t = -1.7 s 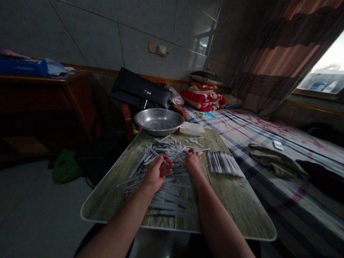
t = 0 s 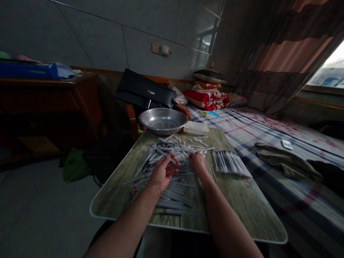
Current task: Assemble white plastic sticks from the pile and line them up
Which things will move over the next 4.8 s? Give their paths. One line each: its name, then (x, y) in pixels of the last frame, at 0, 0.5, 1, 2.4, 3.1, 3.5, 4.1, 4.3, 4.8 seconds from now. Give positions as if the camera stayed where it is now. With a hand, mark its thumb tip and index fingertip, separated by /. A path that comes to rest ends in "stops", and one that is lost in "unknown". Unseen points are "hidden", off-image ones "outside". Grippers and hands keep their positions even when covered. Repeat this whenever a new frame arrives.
white plastic pen barrel: (167, 157) (168, 157) (169, 157) (166, 159) (170, 158) (169, 158) (169, 158) (165, 156) (164, 149)
left hand: (170, 155)/(172, 157) (173, 156)/(173, 157) (171, 155)/(171, 155) (175, 158)/(173, 157) (177, 158)/(175, 156) (176, 158)/(174, 156) (176, 158)/(174, 157) (171, 156)/(170, 157) (173, 157)/(172, 157)
right hand: (191, 159)/(189, 158) (194, 161)/(190, 160) (187, 156)/(185, 154) (180, 157)/(181, 162) (184, 154)/(182, 163) (181, 155)/(181, 163) (180, 156)/(181, 165) (191, 152)/(189, 156) (202, 159)/(199, 157)

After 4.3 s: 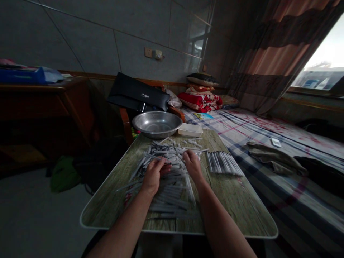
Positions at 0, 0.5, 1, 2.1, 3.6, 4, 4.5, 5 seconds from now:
white plastic pen barrel: (160, 159) (158, 153) (165, 154) (178, 162) (182, 164) stops
left hand: (166, 159)/(164, 160) (167, 160)/(167, 161) (170, 162)/(169, 159) (178, 169)/(181, 166) (179, 170)/(183, 166) (179, 169)/(183, 166) (179, 168)/(182, 165) (180, 170)/(180, 167)
right hand: (185, 154)/(184, 158) (197, 161)/(194, 159) (194, 164)/(188, 162) (187, 152)/(186, 149) (188, 153)/(182, 160) (189, 152)/(182, 159) (188, 151)/(182, 161) (188, 164)/(186, 170)

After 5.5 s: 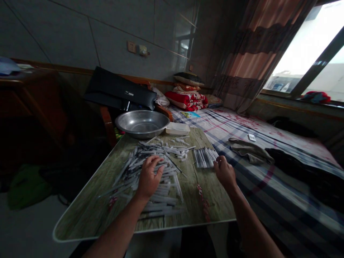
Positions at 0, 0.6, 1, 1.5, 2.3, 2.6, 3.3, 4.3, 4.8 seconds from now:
white plastic pen barrel: (215, 158) (210, 157) (208, 156) hidden hidden hidden hidden hidden hidden
left hand: (162, 166)/(163, 160) (161, 166)/(164, 162) (162, 165)/(165, 162) (153, 161)/(156, 159) (153, 161)/(156, 159) (155, 161)/(157, 159) (153, 157)/(155, 159) (143, 157)/(145, 158) (146, 156)/(148, 159)
right hand: (215, 162)/(215, 161) (208, 166)/(208, 164) (207, 165)/(206, 165) (180, 158)/(178, 159) (174, 165)/(175, 165) (175, 164)/(175, 163) (179, 159)/(178, 160) (181, 162)/(181, 162) (180, 165)/(180, 165)

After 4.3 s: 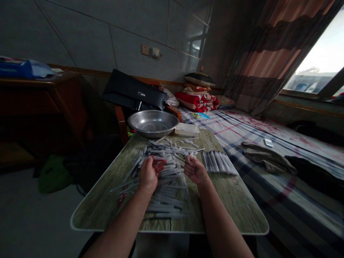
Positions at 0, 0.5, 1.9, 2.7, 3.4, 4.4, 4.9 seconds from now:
white plastic pen barrel: (156, 158) (160, 159) (164, 161) (160, 160) (160, 159) (164, 160) (164, 160)
left hand: (152, 156)/(154, 157) (156, 155)/(157, 158) (164, 160)/(164, 160) (158, 159)/(158, 158) (159, 159)/(160, 158) (164, 159)/(162, 158) (165, 159)/(162, 158)
right hand: (190, 164)/(190, 163) (189, 167)/(189, 166) (190, 158)/(189, 158) (193, 162)/(190, 160) (185, 161)/(183, 160) (178, 161)/(178, 158) (180, 160)/(179, 158)

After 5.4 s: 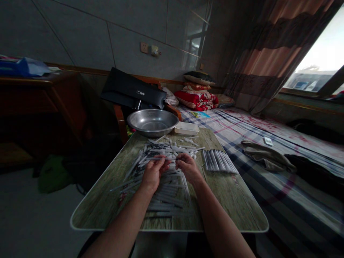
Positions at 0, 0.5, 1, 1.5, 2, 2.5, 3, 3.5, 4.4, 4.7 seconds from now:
white plastic pen barrel: (163, 159) (164, 160) (165, 160) (165, 161) (164, 160) (165, 160) (164, 162) (169, 161) (178, 165) (179, 165)
left hand: (165, 158)/(163, 157) (166, 159)/(163, 158) (169, 160)/(165, 159) (168, 160)/(165, 158) (168, 159)/(165, 158) (169, 160)/(166, 159) (168, 160)/(167, 155) (172, 163)/(174, 161) (180, 170)/(182, 165) (180, 169)/(182, 170)
right hand: (178, 161)/(179, 159) (177, 160)/(178, 160) (181, 155)/(179, 166) (181, 155)/(179, 165) (180, 156)/(179, 164) (179, 158)/(180, 166) (197, 158)/(194, 157) (190, 160)/(188, 158) (186, 157)/(185, 158) (187, 156)/(185, 160)

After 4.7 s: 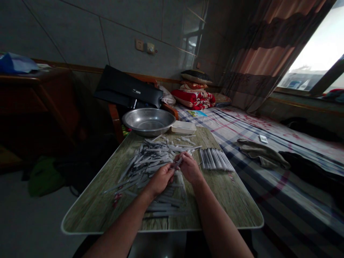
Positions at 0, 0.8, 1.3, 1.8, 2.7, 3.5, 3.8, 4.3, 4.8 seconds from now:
white plastic pen barrel: (176, 164) (179, 163) (177, 164) (175, 164) (220, 157) hidden hidden hidden hidden
bunch of loose white plastic sticks: (164, 201) (164, 201) (164, 201) (164, 201) (164, 201) (162, 210) (163, 198) (167, 179) (168, 173)
left hand: (176, 168)/(179, 169) (177, 169)/(182, 166) (177, 169)/(183, 166) (174, 167)/(175, 166) (168, 165)/(172, 157) (163, 164)/(170, 158) (161, 162)/(168, 158) (158, 162)/(165, 158) (156, 161)/(162, 158)
right hand: (183, 155)/(181, 159) (183, 153)/(173, 162) (183, 154)/(174, 161) (179, 157)/(178, 160) (220, 160)/(220, 160) (165, 221)/(165, 206) (158, 221)/(157, 214) (157, 195)/(156, 192) (158, 188)/(158, 187)

